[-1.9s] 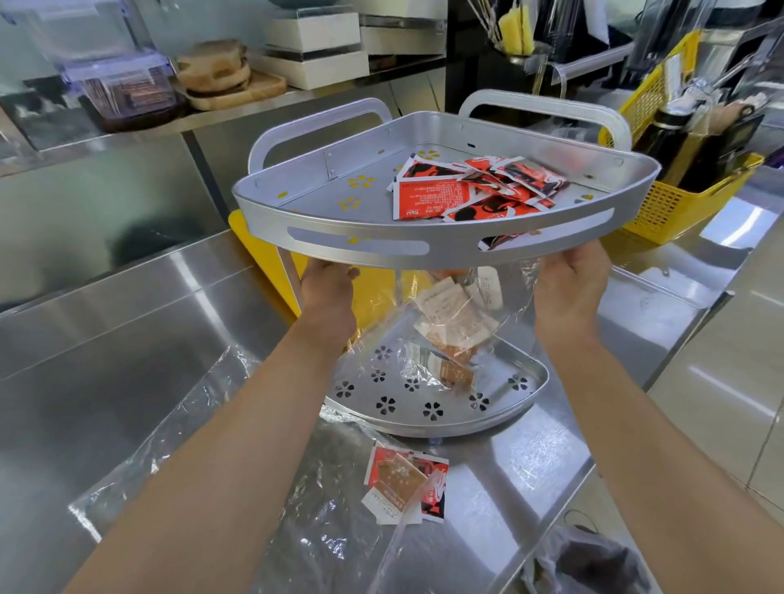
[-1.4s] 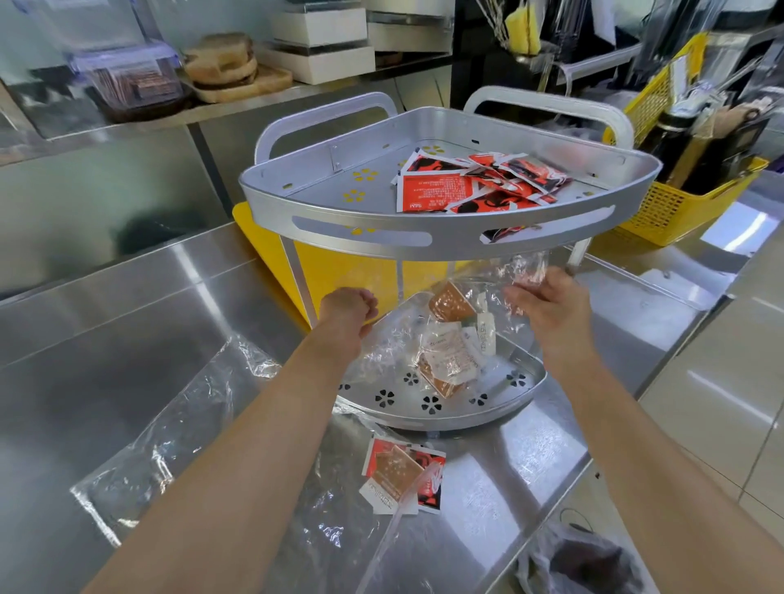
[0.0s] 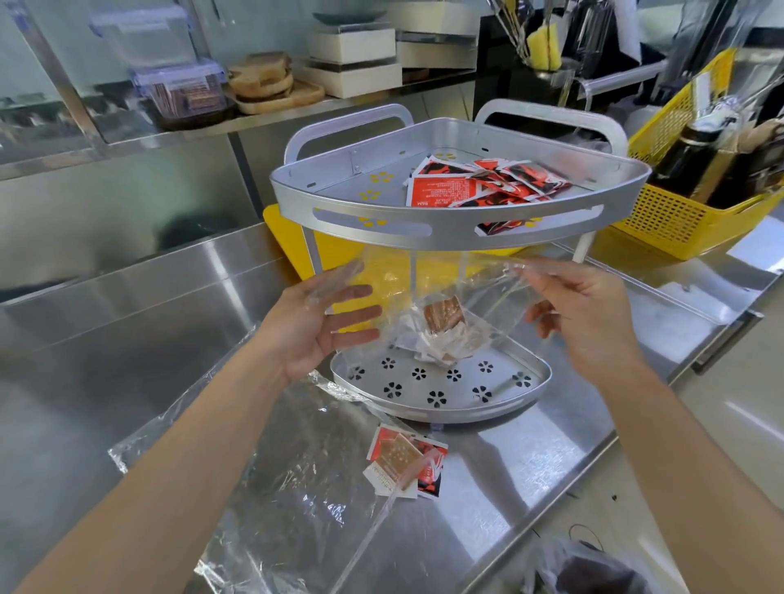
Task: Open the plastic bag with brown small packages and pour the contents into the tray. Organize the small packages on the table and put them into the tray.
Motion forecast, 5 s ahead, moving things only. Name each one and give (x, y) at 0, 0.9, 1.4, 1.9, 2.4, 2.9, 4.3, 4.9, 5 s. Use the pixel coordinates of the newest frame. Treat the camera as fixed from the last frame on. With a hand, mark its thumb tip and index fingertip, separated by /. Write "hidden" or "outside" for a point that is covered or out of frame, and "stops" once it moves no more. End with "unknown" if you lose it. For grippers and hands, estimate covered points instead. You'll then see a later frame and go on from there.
clear plastic bag: (441, 306) (363, 387) hidden (66, 470) (172, 503) (27, 564) (58, 522) stops
clear plastic bag: (288, 478) (288, 478) (288, 478) (288, 478) (253, 519) (101, 581) (61, 535) stops
bunch of brown and white packets: (446, 331) (450, 366) stops
few brown and white packets: (397, 463) (397, 463) (397, 463) (397, 463) (397, 463) (397, 463) (381, 455) (371, 459) (364, 458)
few red and black packets: (426, 462) (426, 462) (426, 462) (426, 462) (426, 462) (426, 462) (424, 477) (409, 470) (406, 484)
left hand: (364, 275)/(371, 269) (288, 328)/(307, 312) (36, 276)/(27, 290) (63, 444)/(84, 457) (188, 518)/(174, 529) (21, 583)/outside (375, 458)/(366, 456) (371, 475)/(359, 462) (363, 472)/(349, 464)
right hand: (526, 274)/(516, 265) (557, 289)/(532, 273) (387, 141)/(369, 142) (272, 356)/(281, 355) (304, 404)/(310, 392) (222, 469)/(224, 453) (403, 465)/(418, 450) (390, 456)/(404, 436) (383, 473)/(401, 446)

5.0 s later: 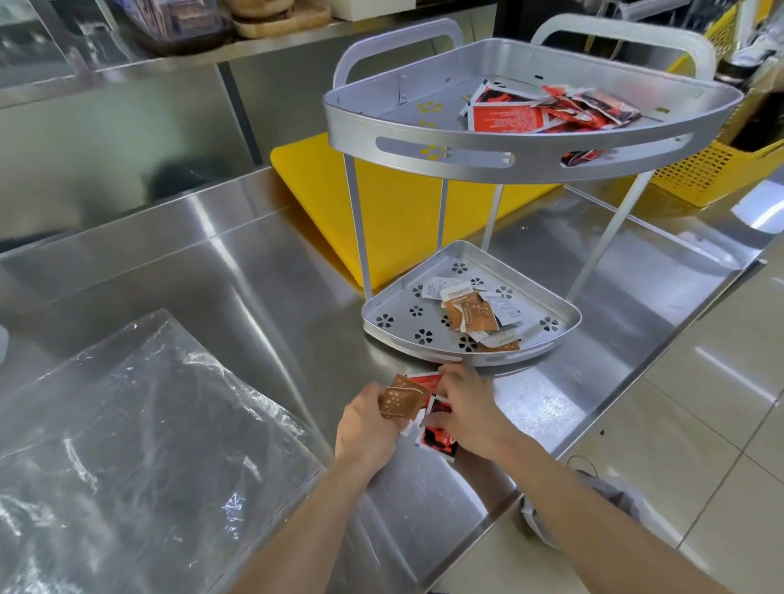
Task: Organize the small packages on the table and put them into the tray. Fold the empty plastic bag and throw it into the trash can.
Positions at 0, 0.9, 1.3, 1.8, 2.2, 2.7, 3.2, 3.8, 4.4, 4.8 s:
clear plastic bag: (141, 465) (141, 465) (141, 465) (141, 465) (63, 529) (94, 529) (79, 517) (52, 490) (67, 565) (49, 558)
clear plastic bag: (147, 478) (147, 478) (147, 478) (147, 478) (86, 542) (102, 549) (84, 530) (59, 511) (67, 573) (51, 574)
few brown and white packets: (403, 399) (415, 321) (456, 312) (441, 317) stops
few red and black packets: (437, 423) (471, 384) (605, 69) (537, 113) stops
left hand: (402, 413)/(389, 406) (414, 330)/(403, 315) (437, 324)/(429, 290) (395, 313)/(387, 295) (198, 381)/(192, 368) (71, 527)/outside (65, 515)/(62, 506) (39, 500)/(47, 494) outside/(2, 489) (64, 492)/(26, 476)
right hand: (420, 413)/(434, 388) (447, 383)/(459, 371) (595, 20)/(622, 28) (562, 8)/outside (208, 302)/(212, 277) (221, 400)/(244, 395) (235, 415)/(233, 404) (248, 394)/(228, 374) (289, 369)/(265, 377) (292, 347)/(253, 374)

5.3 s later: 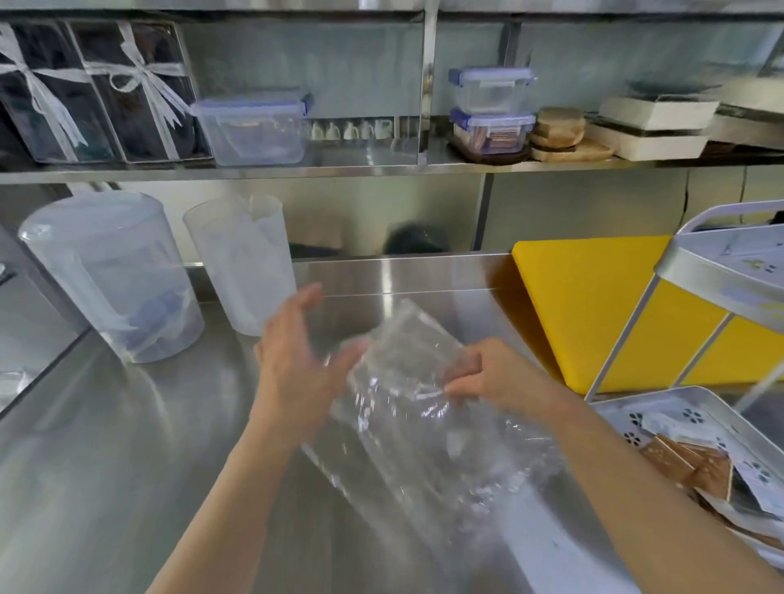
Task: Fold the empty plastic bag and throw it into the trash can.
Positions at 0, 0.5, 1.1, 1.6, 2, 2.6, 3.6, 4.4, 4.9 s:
clear plastic bag: (429, 429) (476, 389) (553, 452) (606, 481) (625, 522) (614, 540) (589, 515) (620, 495) (639, 481)
clear plastic bag: (429, 438) (470, 398) (549, 467) (601, 496) (622, 538) (615, 553) (588, 520) (620, 502) (637, 488)
left hand: (373, 341)/(325, 285) (403, 398)/(299, 298) (427, 409)/(427, 394) (439, 434)/(454, 444) (455, 456)/(479, 451) (439, 435)/(447, 382) (419, 434)/(429, 441) (477, 440)/(463, 439) (499, 437)/(493, 424)
right hand: (440, 389)/(440, 388) (469, 385)/(469, 371) (543, 428)/(541, 394) (551, 437)/(536, 408) (550, 433)/(559, 348) (559, 483)/(532, 408) (536, 438)/(548, 438) (508, 422)/(528, 338) (530, 441)/(540, 433)

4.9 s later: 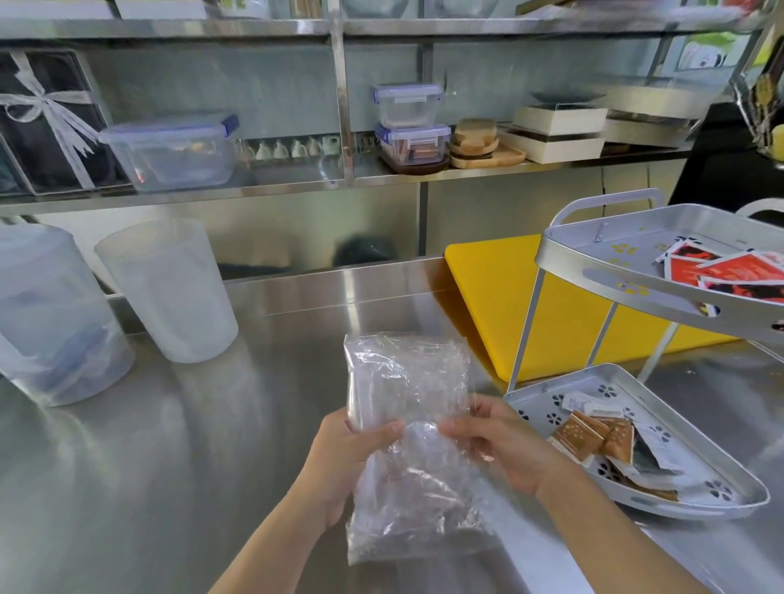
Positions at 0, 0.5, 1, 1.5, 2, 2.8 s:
clear plastic bag: (410, 443) (428, 472) (407, 470) (411, 476) (572, 564) outside
clear plastic bag: (410, 449) (428, 475) (407, 473) (411, 478) (572, 567) outside
left hand: (408, 431)/(405, 420) (376, 441)/(399, 422) (390, 492)/(389, 454) (408, 511)/(403, 470) (564, 592)/(535, 554) outside
right hand: (439, 431)/(444, 422) (443, 438)/(435, 427) (429, 424)/(419, 395) (456, 436)/(458, 417) outside/(615, 564) outside

